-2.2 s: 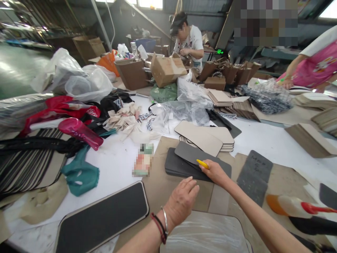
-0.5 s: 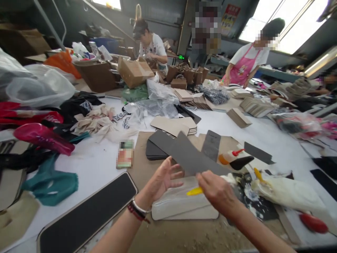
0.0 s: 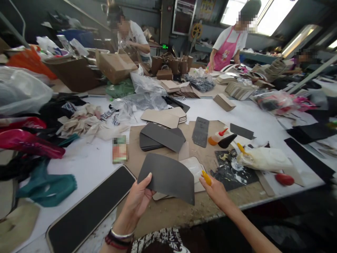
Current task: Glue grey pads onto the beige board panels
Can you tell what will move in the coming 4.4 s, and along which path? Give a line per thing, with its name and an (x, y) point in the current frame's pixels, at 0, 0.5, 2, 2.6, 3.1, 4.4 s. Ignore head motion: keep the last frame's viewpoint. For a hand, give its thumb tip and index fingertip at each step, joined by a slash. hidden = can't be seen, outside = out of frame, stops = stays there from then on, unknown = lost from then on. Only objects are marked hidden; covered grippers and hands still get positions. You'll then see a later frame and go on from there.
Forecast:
yellow glue brush: (207, 179) (211, 177) (196, 159) (204, 164) (203, 167) (127, 169)
grey pad: (167, 177) (181, 191) (179, 174) (179, 176) (178, 176) (80, 212)
beige board panel: (191, 172) (191, 172) (182, 173) (181, 176) (180, 176) (80, 214)
left hand: (152, 175)/(152, 170) (152, 195)/(149, 193) (157, 186)/(153, 194) (152, 184)/(151, 189) (154, 184)/(151, 191) outside
right hand: (200, 178)/(199, 180) (206, 180)/(207, 181) (196, 162)/(196, 161) (199, 169)/(202, 173) (199, 172)/(204, 175) (126, 176)/(130, 177)

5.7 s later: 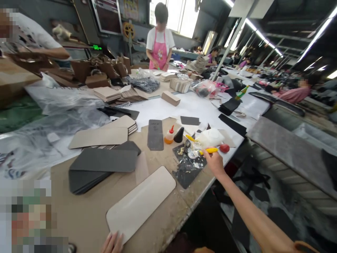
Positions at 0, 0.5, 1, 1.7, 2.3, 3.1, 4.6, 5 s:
yellow glue brush: (209, 151) (194, 143) (185, 156) (168, 180) (172, 195) (169, 181) (138, 196) (139, 227)
right hand: (201, 150)/(203, 151) (198, 149)/(195, 149) unknown

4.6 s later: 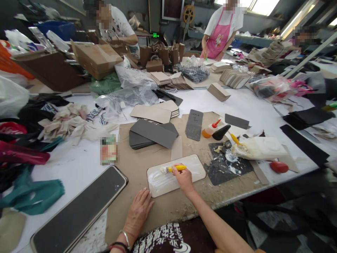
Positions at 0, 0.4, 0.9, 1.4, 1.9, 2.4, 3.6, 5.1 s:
yellow glue brush: (174, 169) (173, 191) (207, 165) (186, 149) (180, 147) (170, 137) (202, 166) (202, 164)
grey pad: (153, 133) (153, 133) (153, 133) (153, 133) (156, 133) (148, 135) (176, 175) (177, 175)
left hand: (152, 202)/(152, 194) (152, 200)/(153, 194) (149, 199)/(152, 193) (152, 198)/(153, 191) (151, 194)/(151, 186) (143, 170)/(145, 166) (150, 183)/(150, 190) (152, 183)/(151, 190)
right hand: (178, 164)/(176, 167) (176, 186)/(174, 188) (205, 162)/(205, 163) (178, 146)/(182, 150) (171, 140)/(175, 145) (162, 140)/(169, 144) (200, 168)/(202, 170) (201, 166)/(201, 167)

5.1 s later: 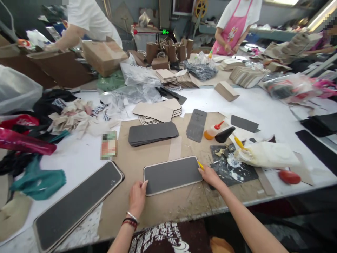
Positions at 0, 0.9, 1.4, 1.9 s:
yellow glue brush: (201, 166) (184, 178) (210, 171) (203, 161)
left hand: (147, 181)/(145, 188) (162, 182)/(160, 170) (161, 183)/(159, 170) (143, 180)/(146, 179)
right hand: (199, 169)/(200, 170) (176, 165)/(175, 169) (204, 160)/(202, 162) (197, 164)/(199, 165)

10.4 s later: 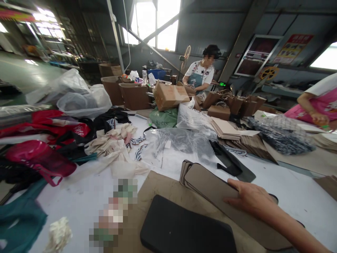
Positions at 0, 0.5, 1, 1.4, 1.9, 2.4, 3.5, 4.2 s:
stack of beige board panels: (237, 204) (232, 196) outside outside outside outside outside outside
right hand: (227, 198)/(225, 189) (226, 188)/(226, 178) outside outside outside outside unknown

